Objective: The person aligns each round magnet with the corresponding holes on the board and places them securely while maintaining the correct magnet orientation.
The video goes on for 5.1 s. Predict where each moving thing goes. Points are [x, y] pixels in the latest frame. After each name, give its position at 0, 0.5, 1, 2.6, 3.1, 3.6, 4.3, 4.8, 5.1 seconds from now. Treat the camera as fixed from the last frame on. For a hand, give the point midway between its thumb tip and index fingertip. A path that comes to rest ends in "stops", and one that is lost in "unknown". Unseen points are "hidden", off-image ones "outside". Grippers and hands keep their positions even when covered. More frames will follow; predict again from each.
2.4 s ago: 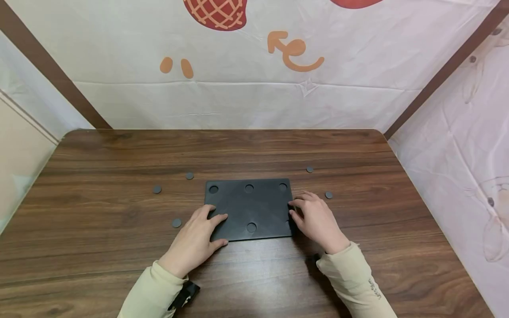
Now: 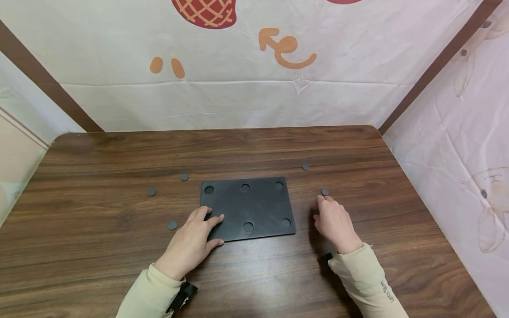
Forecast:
round gray magnet: hidden hidden [305, 210] [284, 221] stops
right hand: [306, 213] [305, 213] [296, 211] [274, 221] [273, 221] [275, 222] [274, 220] [289, 204] [303, 195]

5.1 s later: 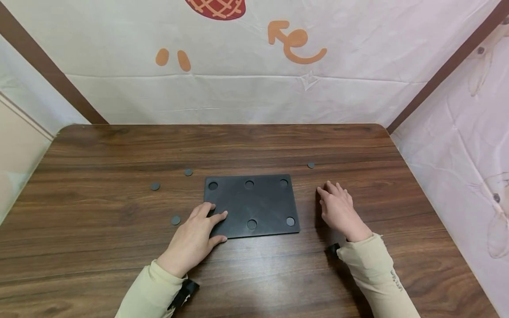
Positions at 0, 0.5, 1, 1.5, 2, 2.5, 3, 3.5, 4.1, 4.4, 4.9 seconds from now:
round gray magnet: hidden hidden hidden hidden hidden [313, 193] [297, 185] [285, 181] stops
right hand: [309, 194] [312, 196] [314, 197] [316, 197] [312, 192] [301, 191] [286, 184] [275, 182] stops

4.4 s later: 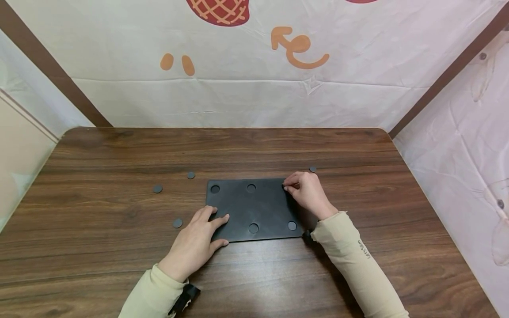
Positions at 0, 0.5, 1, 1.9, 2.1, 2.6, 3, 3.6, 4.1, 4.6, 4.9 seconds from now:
round gray magnet: [313, 169] [313, 169] [313, 169] hidden hidden [310, 172] [310, 172] [312, 173] [305, 174] [294, 175] [289, 177]
right hand: [274, 186] [275, 188] [275, 187] [299, 174] [298, 173] [299, 173] [300, 172] [301, 173] [293, 175] [282, 177] [276, 178]

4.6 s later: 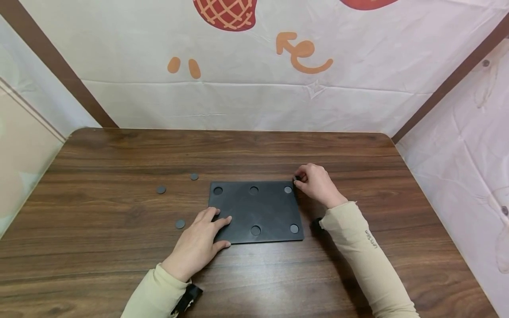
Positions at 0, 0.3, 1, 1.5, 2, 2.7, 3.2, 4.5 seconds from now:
round gray magnet: [297, 178] [293, 179] [278, 180] [265, 181] [254, 186] [253, 187] [253, 188] [254, 191]
right hand: [285, 179] [280, 181] [266, 182] [253, 181] [244, 185] [243, 186] [244, 187] [246, 192]

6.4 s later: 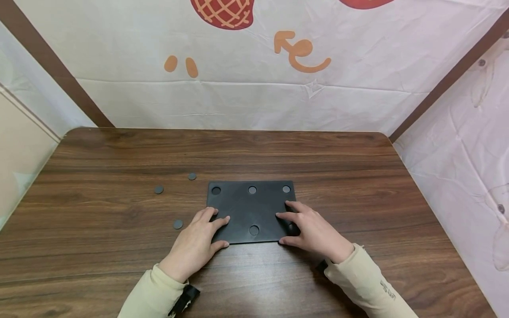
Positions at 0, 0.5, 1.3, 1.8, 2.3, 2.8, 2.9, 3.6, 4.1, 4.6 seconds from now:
left hand: [219, 231] [219, 231] [215, 230] [182, 221] [175, 221] [172, 221] [172, 222] [183, 222] [202, 225] [218, 226]

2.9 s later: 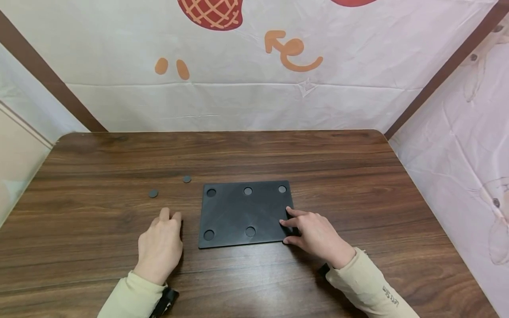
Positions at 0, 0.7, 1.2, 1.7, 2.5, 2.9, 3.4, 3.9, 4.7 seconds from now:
left hand: [166, 225] [177, 225] [196, 228] [213, 229] [236, 231] [240, 232] [239, 231] [241, 231] [218, 223]

